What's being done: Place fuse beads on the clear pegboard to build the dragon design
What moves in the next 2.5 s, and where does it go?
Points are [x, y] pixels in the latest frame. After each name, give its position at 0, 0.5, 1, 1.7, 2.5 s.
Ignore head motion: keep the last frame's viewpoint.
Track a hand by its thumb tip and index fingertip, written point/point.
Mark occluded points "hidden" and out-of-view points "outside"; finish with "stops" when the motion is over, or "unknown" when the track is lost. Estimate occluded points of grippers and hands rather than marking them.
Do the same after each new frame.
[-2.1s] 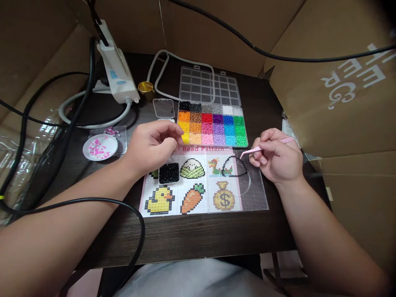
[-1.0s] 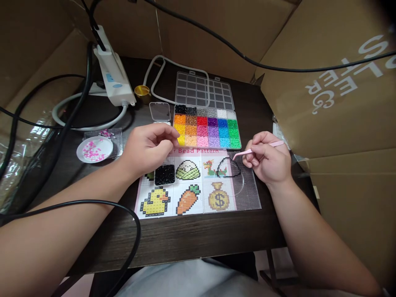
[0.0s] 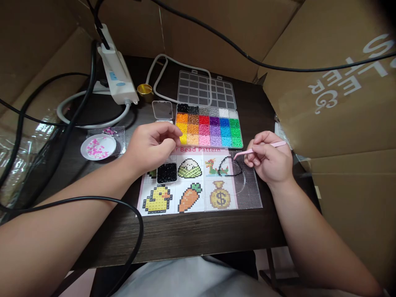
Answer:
pink tweezers: [259, 148] [261, 149] [266, 146] [274, 143] [267, 148]
left hand: [172, 145]/[180, 140] [173, 141]/[178, 139] [172, 140]/[152, 134] [201, 142]/[174, 169] outside
right hand: [251, 148]/[257, 144] [251, 146]/[259, 143] [260, 144]/[265, 141] [268, 140]/[270, 138] [259, 144]/[262, 143]

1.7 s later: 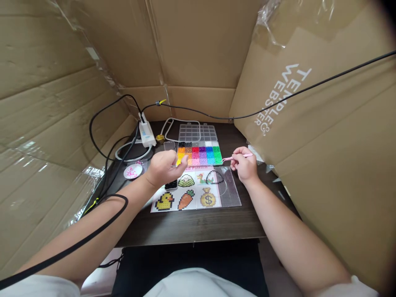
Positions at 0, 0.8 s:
left hand: [186, 158]/[172, 169] outside/[208, 296]

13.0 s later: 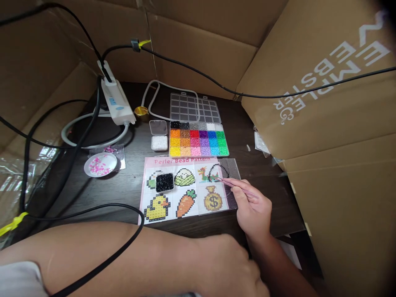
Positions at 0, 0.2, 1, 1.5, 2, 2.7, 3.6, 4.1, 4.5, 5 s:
pink tweezers: [238, 188] [251, 187] [255, 182] [255, 182] [254, 182] [239, 188] [236, 188] [201, 182] [188, 181] [187, 183]
left hand: [264, 290]/[250, 292] [242, 194]/[243, 194] [231, 180]/[236, 179] [231, 180]/[236, 179] [231, 181]/[236, 179] [233, 240]/[222, 236] [232, 238]/[223, 235] unknown
right hand: [234, 186]/[227, 181] [247, 184]/[241, 179] [261, 179]/[253, 177] [260, 180]/[252, 177] [260, 180]/[253, 178] [234, 186]/[225, 182] [232, 187]/[224, 182] [194, 183]/[183, 184] [183, 181]/[174, 183] [183, 183]/[172, 186]

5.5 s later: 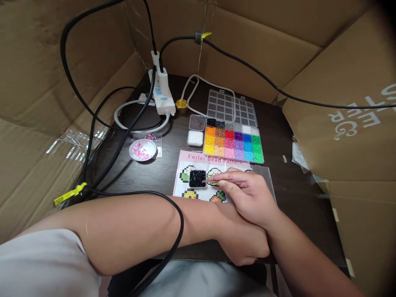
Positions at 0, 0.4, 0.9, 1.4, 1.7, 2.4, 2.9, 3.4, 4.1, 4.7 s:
pink tweezers: [225, 182] [228, 179] [225, 179] [224, 180] [224, 180] [224, 180] [232, 179] [236, 178] [230, 179] [228, 179]
left hand: [247, 254]/[242, 248] [245, 257]/[245, 251] [246, 256]/[235, 250] [251, 235]/[243, 237] [246, 258]/[241, 254] unknown
right hand: [220, 180]/[208, 182] [224, 179]/[213, 180] [220, 179]/[209, 179] [218, 179]/[207, 180] [219, 180]/[207, 180] [219, 180]/[208, 182] [226, 177]/[215, 178] [231, 176]/[222, 177] [225, 177]/[215, 178] [224, 178]/[214, 179]

